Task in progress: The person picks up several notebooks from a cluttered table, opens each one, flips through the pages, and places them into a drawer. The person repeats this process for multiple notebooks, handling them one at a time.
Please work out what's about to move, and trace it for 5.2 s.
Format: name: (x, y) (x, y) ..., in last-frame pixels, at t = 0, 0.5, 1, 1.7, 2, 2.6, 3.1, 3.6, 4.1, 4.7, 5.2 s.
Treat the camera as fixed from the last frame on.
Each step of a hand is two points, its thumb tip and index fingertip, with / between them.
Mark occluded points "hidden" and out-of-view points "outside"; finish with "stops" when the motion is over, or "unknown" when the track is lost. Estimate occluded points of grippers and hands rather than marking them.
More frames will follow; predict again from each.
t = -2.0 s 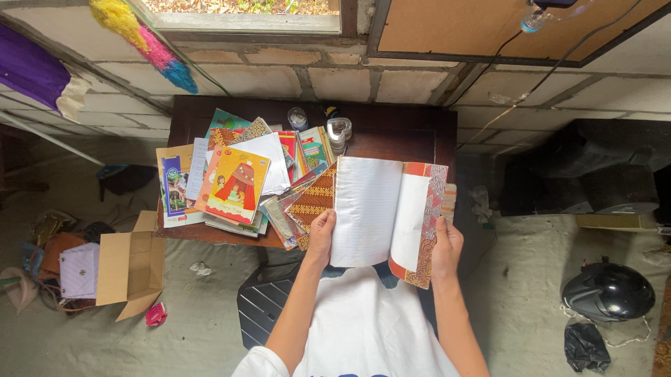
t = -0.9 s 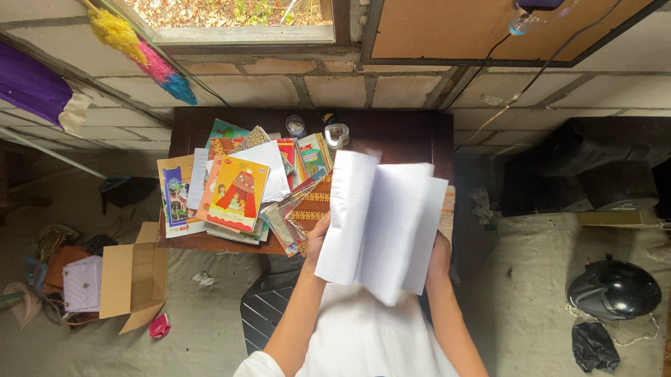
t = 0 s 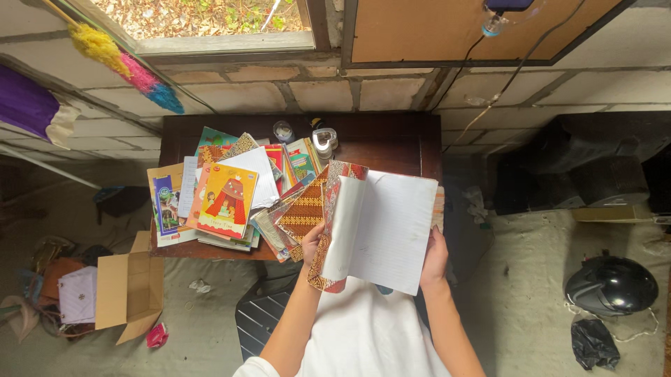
red patterned batik notebook: (373, 228) (388, 230) (386, 226) (380, 220) (373, 223) (379, 222) (397, 236) (415, 338) outside outside outside
left hand: (323, 221)/(341, 215) (328, 215)/(337, 212) (352, 225)/(351, 220) (364, 238)/(350, 204) (365, 231)/(341, 193) (362, 225)/(346, 187) (371, 217)/(390, 180) (411, 307)/(428, 302) outside outside outside
right hand: (436, 226)/(417, 214) (417, 229)/(400, 222) (411, 227)/(409, 222) (404, 236)/(408, 217) (400, 233)/(394, 217) (403, 233)/(400, 216) (424, 251)/(425, 239) outside/(459, 374) outside outside outside

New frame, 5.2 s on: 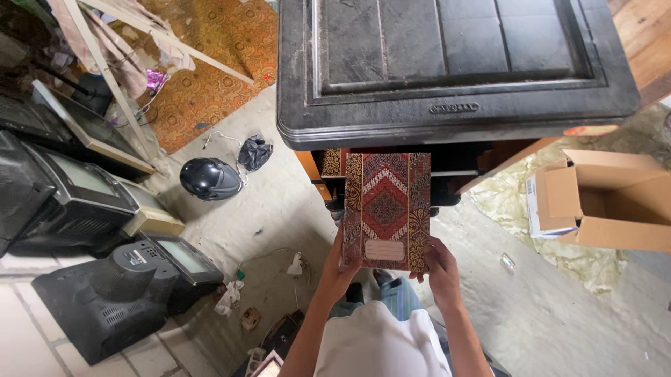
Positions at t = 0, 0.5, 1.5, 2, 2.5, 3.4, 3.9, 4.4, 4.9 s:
red patterned batik notebook: (387, 210) (380, 147) (360, 130) (364, 128) (362, 130) (362, 130) (362, 130) hidden hidden
left hand: (361, 256)/(342, 222) (360, 178)/(338, 152) (357, 158)/(343, 139) (355, 152)/(341, 129) (360, 168)/(342, 148) (313, 303)/(273, 316) outside outside outside
right hand: (428, 249)/(419, 239) (423, 159)/(413, 153) (376, 152)/(383, 125) (375, 151)/(382, 122) (378, 159)/(386, 130) (331, 264)/(312, 236) (328, 351)/(293, 335) outside outside

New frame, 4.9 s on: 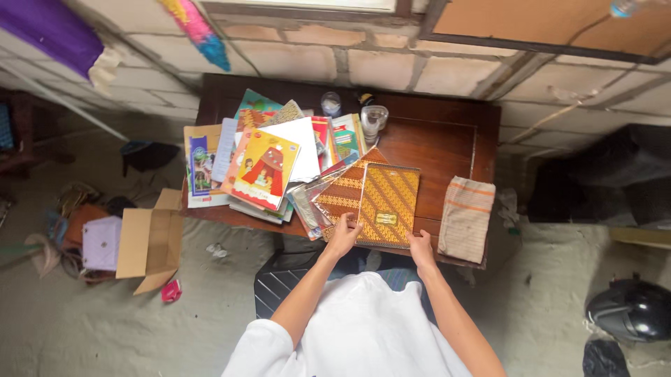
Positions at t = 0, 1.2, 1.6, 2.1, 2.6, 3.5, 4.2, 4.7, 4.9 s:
yellow diagonal-striped batik notebook: (388, 205) (366, 222) (358, 222) (377, 209) (372, 221) (374, 216) (380, 215) (363, 214) (363, 214)
left hand: (363, 223)/(354, 213) (344, 217)/(341, 211) (325, 203)/(311, 184) (336, 213)/(350, 214) (332, 209)/(338, 209) (337, 200)/(347, 196) (348, 206)/(344, 193) (332, 205)/(353, 205) (313, 206)/(346, 201)
right hand: (406, 231)/(422, 228) (387, 227)/(388, 215) (378, 231)/(374, 228) (400, 210)/(388, 212) (402, 218)/(390, 214) (404, 213)/(388, 211) (406, 211)/(386, 202) (410, 208)/(391, 207) (411, 209)/(391, 207)

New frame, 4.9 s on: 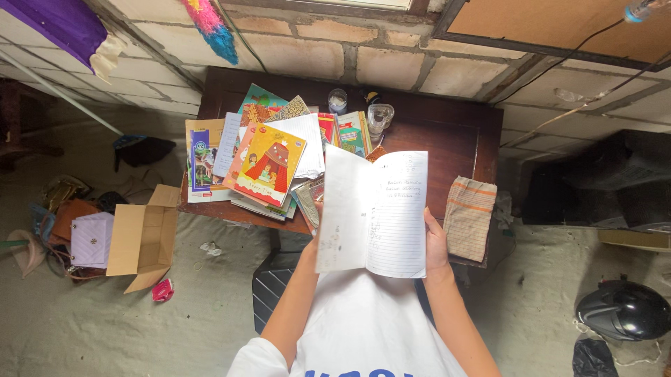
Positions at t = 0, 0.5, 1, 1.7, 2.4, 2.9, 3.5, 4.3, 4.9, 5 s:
yellow diagonal-striped batik notebook: (373, 213) (391, 219) (390, 209) (386, 210) stops
left hand: (326, 203)/(357, 199) (373, 227)/(369, 192) (334, 204)/(337, 192) (335, 199)/(334, 185) (333, 197)/(338, 187) (315, 194)/(332, 187) (313, 193)/(333, 190) stops
right hand: (426, 209)/(407, 207) (415, 216)/(402, 212) (453, 215)/(436, 205) (441, 213)/(424, 205) (442, 215)/(426, 207) (441, 213)/(424, 206) stops

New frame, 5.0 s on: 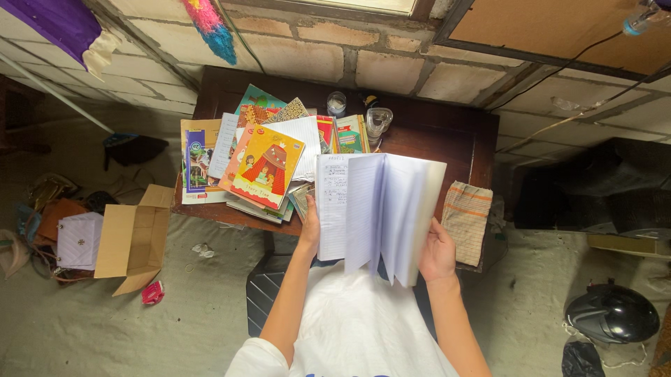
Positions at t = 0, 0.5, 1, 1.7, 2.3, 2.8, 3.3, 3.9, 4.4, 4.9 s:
yellow diagonal-striped batik notebook: (382, 216) (382, 216) (385, 214) (403, 215) (441, 236) (502, 271) (531, 262) (533, 269) (534, 269) (547, 257)
left hand: (309, 196)/(330, 196) (360, 220)/(353, 209) (362, 204)/(360, 205) (383, 207)/(387, 209) (431, 230)/(435, 231) (482, 258)/(485, 259) (470, 255)/(473, 256) (481, 262)/(484, 267) (483, 252)/(486, 253) (458, 244)/(461, 244)
right hand: (435, 220)/(422, 215) (441, 221)/(425, 212) (421, 233)/(409, 229) (424, 227)/(421, 215) (464, 252)/(461, 236) (528, 294)/(509, 262) (593, 284)/(576, 271) (580, 282)/(560, 271) (577, 290)/(558, 293) (623, 297)/(600, 295)

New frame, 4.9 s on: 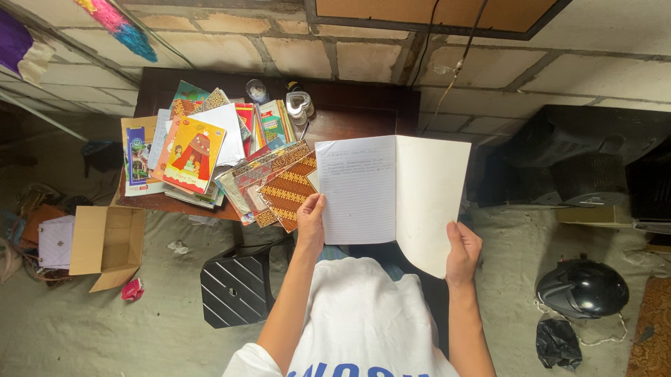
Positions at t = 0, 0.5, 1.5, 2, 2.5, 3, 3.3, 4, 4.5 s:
yellow diagonal-striped batik notebook: (394, 199) (398, 199) (387, 200) (383, 205) (383, 207) (385, 204) (386, 203) (383, 211) (384, 216)
left hand: (322, 196)/(328, 196) (314, 198)/(321, 197) (325, 216)/(331, 214) (331, 212)/(337, 212) (334, 210)/(339, 210) (335, 209)/(341, 208) (336, 208)/(341, 209) (347, 207)/(351, 212) (362, 209)/(367, 214)
right hand: (452, 226)/(438, 228) (475, 226)/(457, 219) (453, 215)/(436, 213) (438, 211)/(422, 206) (434, 216)/(419, 206) (432, 219)/(418, 210) (430, 220)/(415, 210) (415, 223)/(399, 226) (409, 229)/(396, 237)

